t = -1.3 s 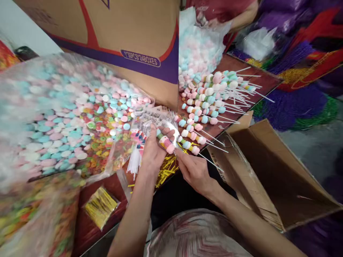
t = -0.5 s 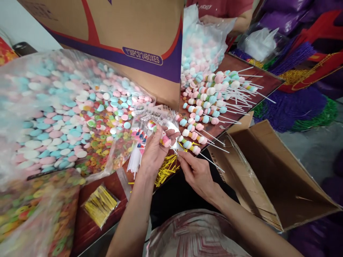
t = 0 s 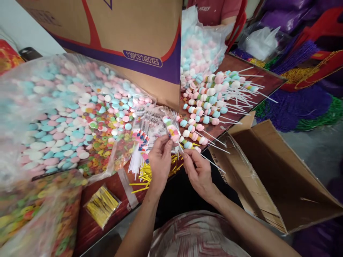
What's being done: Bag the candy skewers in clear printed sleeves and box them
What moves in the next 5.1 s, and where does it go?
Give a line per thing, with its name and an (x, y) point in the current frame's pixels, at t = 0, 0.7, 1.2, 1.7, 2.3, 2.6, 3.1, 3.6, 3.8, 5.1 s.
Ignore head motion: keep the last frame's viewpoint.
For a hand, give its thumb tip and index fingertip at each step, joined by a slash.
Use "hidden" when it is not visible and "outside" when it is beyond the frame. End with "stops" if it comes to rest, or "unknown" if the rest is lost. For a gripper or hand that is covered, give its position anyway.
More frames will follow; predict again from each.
pastel candy skewer: (173, 131) (173, 131) (172, 132) (169, 134) (170, 134) (163, 137) (158, 137) (146, 149) (148, 143) (155, 135)
clear printed sleeve: (171, 128) (171, 128) (170, 130) (168, 131) (169, 131) (163, 135) (157, 135) (146, 146) (148, 141) (155, 133)
left hand: (173, 140)/(171, 137) (171, 140)/(173, 137) (173, 140)/(172, 137) (168, 145)/(169, 146) (160, 139)/(169, 142) (172, 137)/(173, 138) (171, 151)/(175, 145) (151, 164)/(155, 169) (153, 156)/(151, 159) (156, 149)/(150, 149)
right hand: (184, 155)/(180, 157) (184, 157)/(180, 158) (184, 159)/(179, 157) (183, 159)/(178, 157) (180, 154)/(175, 145) (179, 159)/(176, 163) (171, 159)/(174, 170) (171, 170)/(169, 179) (178, 157)/(176, 161) (172, 150)/(173, 155)

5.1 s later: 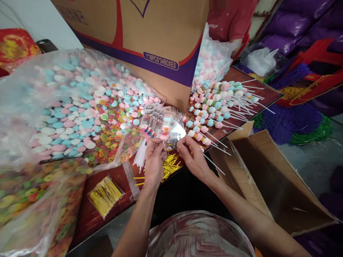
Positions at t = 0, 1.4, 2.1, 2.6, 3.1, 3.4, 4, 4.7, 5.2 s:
pastel candy skewer: (166, 130) (185, 132) (192, 138) (189, 134) (207, 138) (203, 132) (297, 149) hidden hidden
clear printed sleeve: (166, 128) (185, 130) (193, 136) (190, 132) (205, 136) (201, 130) (297, 149) hidden hidden
gold twist tie: (173, 148) (173, 139) (189, 152) (190, 148) (205, 151) (215, 153) hidden hidden hidden
pastel candy skewer: (199, 136) (199, 136) (199, 136) (199, 136) (199, 136) (199, 136) (199, 136) (208, 127) (209, 129)
left hand: (166, 142)/(160, 142) (181, 141)/(176, 145) (188, 151)/(184, 149) (191, 147)/(185, 146) unknown
right hand: (180, 144)/(181, 149) (183, 143)/(185, 148) (189, 151)/(190, 154) (196, 150)/(190, 151) (217, 143)/(214, 151) (225, 148)/(214, 153) (264, 156)/(254, 154) (223, 137)/(217, 140) (224, 141)/(219, 144)

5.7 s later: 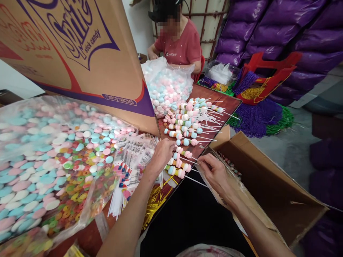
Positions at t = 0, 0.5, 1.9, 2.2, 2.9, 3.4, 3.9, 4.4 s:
pastel candy skewer: (184, 152) (184, 152) (182, 154) (182, 155) (182, 153) (194, 152) (197, 152) (197, 154)
left hand: (174, 145)/(176, 151) (175, 145)/(177, 150) (112, 147)/(116, 143) (116, 151)/(117, 148) (116, 138)/(114, 132) (181, 148)/(187, 146) (180, 147)/(181, 146) (179, 147)/(183, 144)
right hand: (200, 160)/(198, 164) (199, 159)/(197, 164) (197, 162)/(196, 162) (197, 162)/(196, 162) (197, 159)/(195, 162) (208, 161)/(205, 165) (210, 162)/(208, 166) (211, 163)/(208, 167)

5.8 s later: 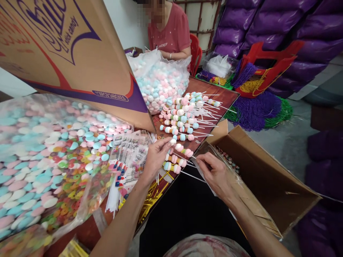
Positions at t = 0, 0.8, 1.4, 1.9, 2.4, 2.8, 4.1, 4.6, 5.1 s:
pastel candy skewer: (183, 150) (181, 153) (176, 155) (165, 158) (170, 156) (179, 151) (175, 151) (171, 147) (169, 152)
white marshmallow: (173, 141) (171, 144) (163, 147) (146, 156) (147, 150) hidden hidden hidden hidden
left hand: (174, 142)/(174, 139) (174, 144)/(173, 141) (168, 147)/(165, 143) (149, 155)/(153, 150) (152, 148)/(154, 146) (160, 138)/(165, 140) (160, 137)/(163, 140) (158, 138)/(159, 141) (151, 135)/(154, 133)
right hand: (198, 159)/(196, 163) (194, 160)/(190, 164) (190, 161)/(185, 164) (178, 166)/(175, 166) (182, 163)/(179, 165) (190, 158)/(188, 160) (187, 157)/(185, 159) (183, 154)/(179, 155) (179, 161)/(179, 161)

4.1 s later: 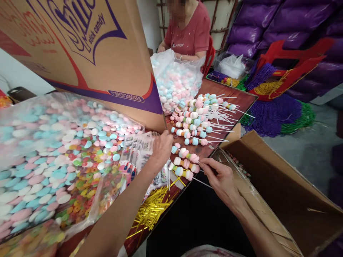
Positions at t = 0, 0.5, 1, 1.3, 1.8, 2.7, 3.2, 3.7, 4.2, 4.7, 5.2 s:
pastel candy skewer: (188, 156) (186, 151) (183, 157) (176, 161) (170, 168) (153, 167) (156, 172) (157, 169) (161, 172) (161, 170) (164, 173)
white marshmallow: hidden hidden hidden hidden hidden (126, 169) (127, 169) (133, 170) (138, 170) (143, 171) (142, 171)
left hand: (172, 139)/(174, 142) (174, 142)/(173, 144) (165, 137)/(168, 136) (116, 151)/(119, 149) unknown
right hand: (202, 164)/(199, 165) (199, 160)/(194, 161) (195, 168)/(193, 167) (187, 172)/(185, 170) (179, 177)/(179, 174) (168, 177)/(166, 178) (168, 181)/(166, 183) (171, 179)/(169, 181) (175, 179)/(173, 183) (174, 177)/(173, 181) (177, 182)/(177, 187)

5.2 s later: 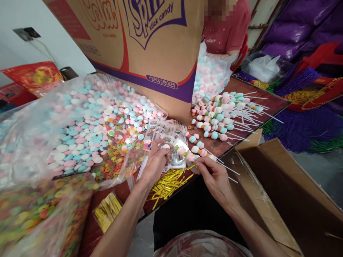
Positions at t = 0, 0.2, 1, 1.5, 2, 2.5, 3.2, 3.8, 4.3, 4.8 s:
pastel candy skewer: (185, 153) (184, 153) (183, 154) (182, 158) (180, 158) (178, 157) (176, 160) (180, 156) (211, 143) (208, 143)
white marshmallow: (166, 147) (167, 147) (163, 149) (163, 150) (164, 148) (166, 149) (169, 149) (172, 149) (201, 137) (197, 135)
left hand: (171, 148)/(167, 143) (172, 149)/(169, 145) (169, 145)/(166, 147) (168, 148)/(166, 146) (165, 147)/(165, 142) (167, 149)/(168, 141) (169, 153)/(172, 148) (171, 150)/(169, 140) (167, 153)/(169, 156) unknown
right hand: (196, 162)/(194, 167) (196, 162)/(194, 167) (195, 164)/(192, 169) (194, 168)/(191, 171) (192, 168)/(188, 171) (190, 167)/(187, 170) (183, 169)/(180, 174) (191, 164)/(187, 169) (224, 151)/(220, 153) (220, 152)/(217, 151)

